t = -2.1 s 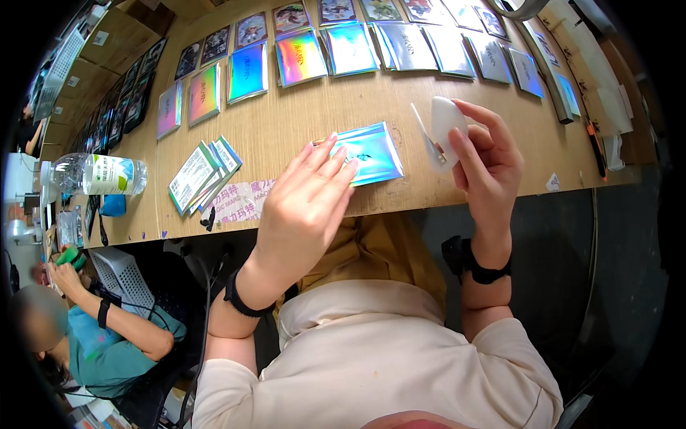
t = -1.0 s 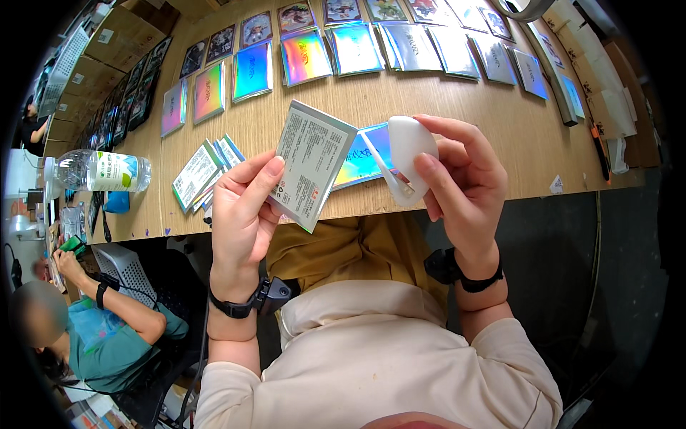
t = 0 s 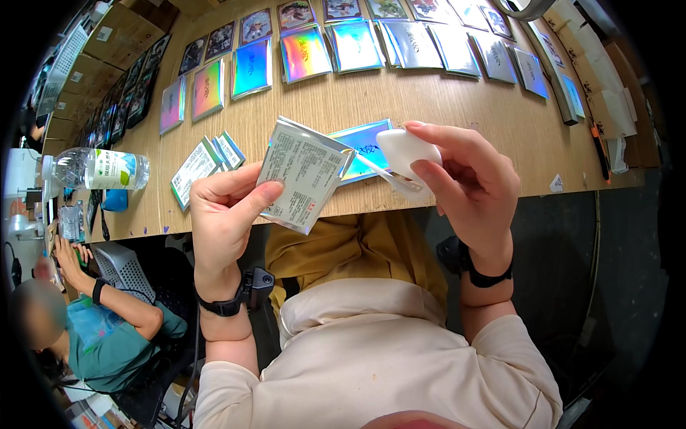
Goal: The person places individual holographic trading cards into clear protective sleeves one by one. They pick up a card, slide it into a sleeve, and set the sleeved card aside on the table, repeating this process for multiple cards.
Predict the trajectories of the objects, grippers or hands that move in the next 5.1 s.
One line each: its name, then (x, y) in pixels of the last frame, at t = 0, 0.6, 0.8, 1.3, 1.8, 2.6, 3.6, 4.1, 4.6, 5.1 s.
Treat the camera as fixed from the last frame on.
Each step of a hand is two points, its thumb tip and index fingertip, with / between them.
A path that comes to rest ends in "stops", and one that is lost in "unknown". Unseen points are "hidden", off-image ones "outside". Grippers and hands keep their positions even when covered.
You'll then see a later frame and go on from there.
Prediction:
white plastic letter opener: (406, 161) (401, 163) (401, 176) (393, 176) (389, 190) (376, 172) (325, 137) (433, 122) (436, 129) (444, 140)
holographic foil card packet: (302, 175) (307, 173) (309, 183) (302, 183) (301, 197) (334, 207) (365, 252) (187, 173) stops
holographic foil card packet: (360, 150) (360, 150) (360, 150) (360, 150) (360, 150) (360, 150) (360, 150) (360, 150) (360, 150) (326, 158)
left hand: (274, 191)/(273, 157) (280, 191)/(281, 165) (280, 195)/(287, 169) (287, 186)/(288, 153) (282, 198)/(292, 169) (319, 214)/(326, 187) (348, 261)/(356, 242) (186, 175)/(181, 154) (274, 188)/(277, 158) (319, 167)/(318, 139)
right hand: (418, 159)/(411, 127) (412, 158)/(406, 127) (410, 164)/(396, 136) (406, 174)/(395, 139) (402, 185)/(388, 151) (389, 167)/(370, 138) (344, 129)/(322, 93) (448, 117)/(439, 87) (450, 123)/(446, 94) (455, 138)/(453, 107)

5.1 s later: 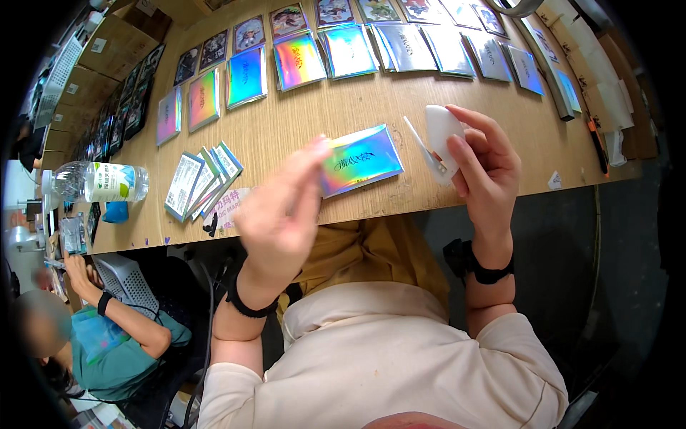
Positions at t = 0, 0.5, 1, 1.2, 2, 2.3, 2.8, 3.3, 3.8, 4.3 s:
white plastic letter opener: (441, 143) (401, 154) (396, 156) (394, 158) (397, 163) (398, 165) (394, 169) (387, 170) (382, 170) (375, 178)
holographic foil card packet: (324, 166) (304, 169) (303, 171) (304, 170) (300, 176) (300, 178) (318, 188) (336, 201) (317, 191) (312, 200)
left hand: (318, 174)/(315, 147) (266, 170)/(277, 153) (265, 170)/(278, 155) (264, 170)/(278, 154) (274, 190)/(271, 154) (273, 194)/(269, 158) (293, 200)/(293, 168) (314, 215)/(319, 183) (325, 205)/(331, 184) (317, 213)/(324, 195)
right hand: (451, 140)/(449, 109) (415, 153)/(409, 114) (408, 156)/(404, 118) (408, 157)/(401, 118) (407, 160)/(399, 125) (412, 158)/(401, 125) (409, 159)/(392, 130) (404, 162)/(386, 134) (395, 166)/(381, 133) (388, 175)/(383, 155)

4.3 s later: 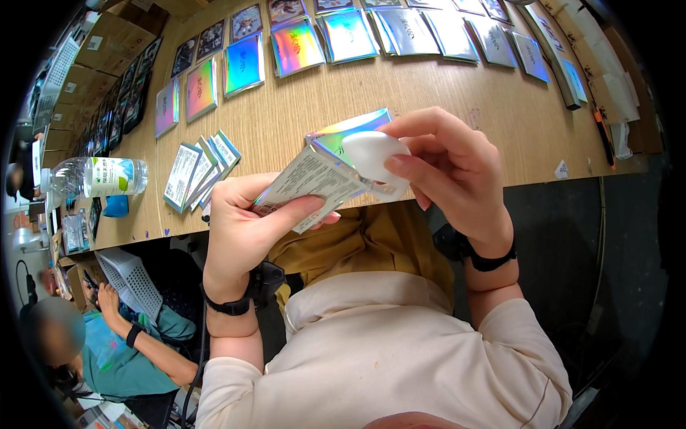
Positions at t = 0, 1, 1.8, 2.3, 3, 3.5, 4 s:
white plastic letter opener: (376, 163) (370, 162) (464, 70) (466, 105) (458, 110) (453, 127) (442, 125)
holographic foil card packet: (311, 188) (320, 191) (270, 185) (184, 173) (177, 177) stops
holographic foil card packet: (339, 137) (339, 137) (339, 137) (339, 137) (339, 137) (364, 141) (303, 127)
left hand: (316, 201)/(323, 183) (324, 209)/(332, 187) (273, 201)/(271, 166) (168, 186)/(171, 161) (176, 180)/(171, 158) (350, 169)/(361, 142) (277, 151)/(273, 129)
right hand: (390, 160)/(384, 139) (387, 152)/(375, 136) (486, 69)/(481, 40) (484, 101)/(474, 85) (472, 107)/(467, 89) (466, 122)/(462, 106) (457, 122)/(453, 105)

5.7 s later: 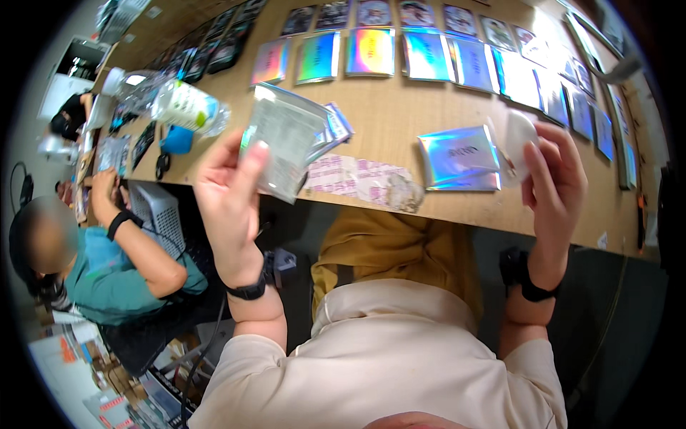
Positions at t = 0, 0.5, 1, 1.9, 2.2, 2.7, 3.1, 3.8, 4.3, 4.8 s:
white plastic letter opener: (517, 145) (512, 160) (523, 166) (500, 170) (496, 170) (497, 172) (497, 173) (494, 179) (507, 138) (523, 157)
holographic foil card packet: (282, 140) (258, 139) (258, 140) (258, 140) (258, 140) (258, 140) (258, 140) (258, 140) (258, 140) hidden
holographic foil card packet: (459, 154) (459, 154) (468, 154) (414, 153) (409, 153) (411, 153) (413, 153) (425, 179) (448, 265) (246, 135)
left hand: (267, 154)/(258, 125) (254, 144)/(248, 122) (443, 187)/(454, 153) (373, 151)/(376, 127) (368, 151)/(372, 128) (367, 156)/(370, 128) (367, 153)/(370, 126) (380, 188)/(386, 154) (420, 262)/(438, 245) (241, 142)/(230, 123)
right hand: (530, 145)/(527, 125) (525, 159)/(523, 141) (534, 167)/(533, 153) (512, 168)/(512, 151) (507, 170)/(508, 152) (508, 170)/(509, 153) (507, 172)/(508, 154) (506, 173)/(503, 160) (527, 135)/(522, 120) (538, 154)/(534, 138)

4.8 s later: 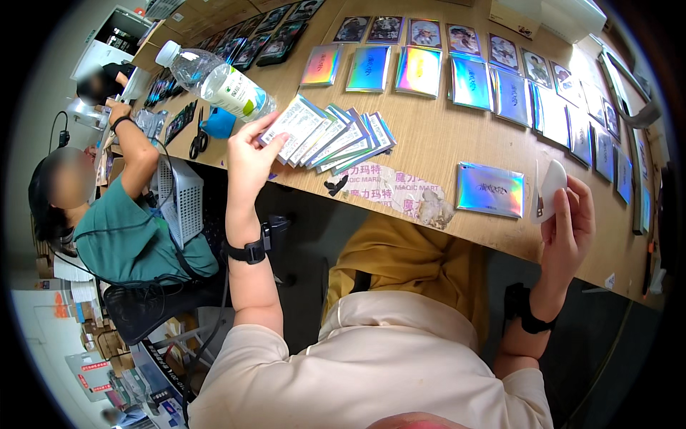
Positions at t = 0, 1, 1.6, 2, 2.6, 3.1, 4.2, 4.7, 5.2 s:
white plastic letter opener: (549, 191) (555, 205) (527, 202) (517, 201) (511, 195) (554, 184) (554, 203) (538, 203) (522, 197)
holographic foil card packet: (292, 128) (309, 134) (309, 134) (309, 134) (309, 134) hidden hidden hidden hidden
holographic foil card packet: (490, 190) (499, 197) (450, 176) (444, 175) (470, 229) (321, 127) (307, 136) stops
holographic foil card packet: hidden (488, 190) (488, 190) (488, 190) (488, 190) (488, 190) (499, 196) (457, 168) (451, 179)
left hand: (285, 134)/(276, 113) (479, 216)/(496, 199) (427, 167)/(434, 144) (416, 171)/(419, 141) (445, 228)/(459, 198) (304, 133)/(298, 102) (473, 220)/(489, 191) (428, 172)/(436, 157) (421, 178)/(433, 164)
right hand: (562, 190)/(561, 175) (566, 205)/(568, 192) (539, 203)/(540, 187) (530, 201)/(529, 186) (525, 187)/(519, 179) (569, 184)/(567, 167) (563, 204)/(566, 192) (550, 206)/(551, 192) (534, 199)/(536, 183)

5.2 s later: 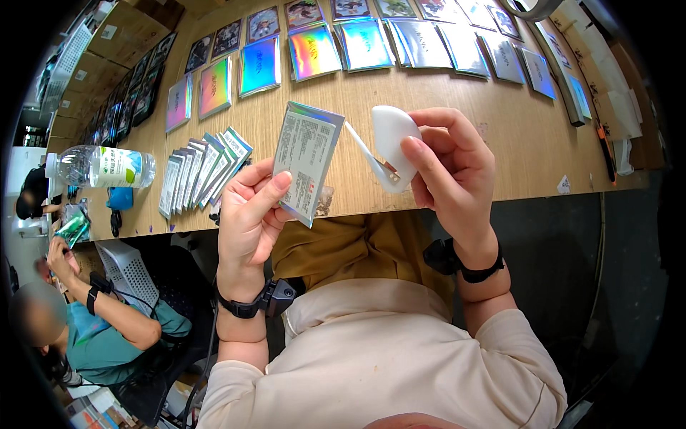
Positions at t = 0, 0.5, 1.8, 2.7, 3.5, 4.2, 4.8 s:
white plastic letter opener: (392, 147) (387, 152) (390, 159) (589, 151) hidden hidden hidden
holographic foil card packet: (305, 163) (301, 163) (357, 207) (176, 152) (172, 181) hidden hidden
pile of foil card packets: (204, 172) (204, 172) (204, 172) (204, 172) (179, 181) (172, 189) (184, 197)
left hand: (280, 175)/(290, 154) (275, 180)/(283, 158) (332, 224)/(339, 199) (165, 173)/(157, 148) (171, 189)/(164, 175) (223, 204)/(185, 176) (229, 193)/(214, 173)
right hand: (408, 142)/(405, 123) (402, 148)/(399, 129) (404, 150)/(399, 136) (589, 154)/(590, 149) (285, 162)/(237, 148) (228, 164)/(176, 165) (247, 171)/(190, 177)

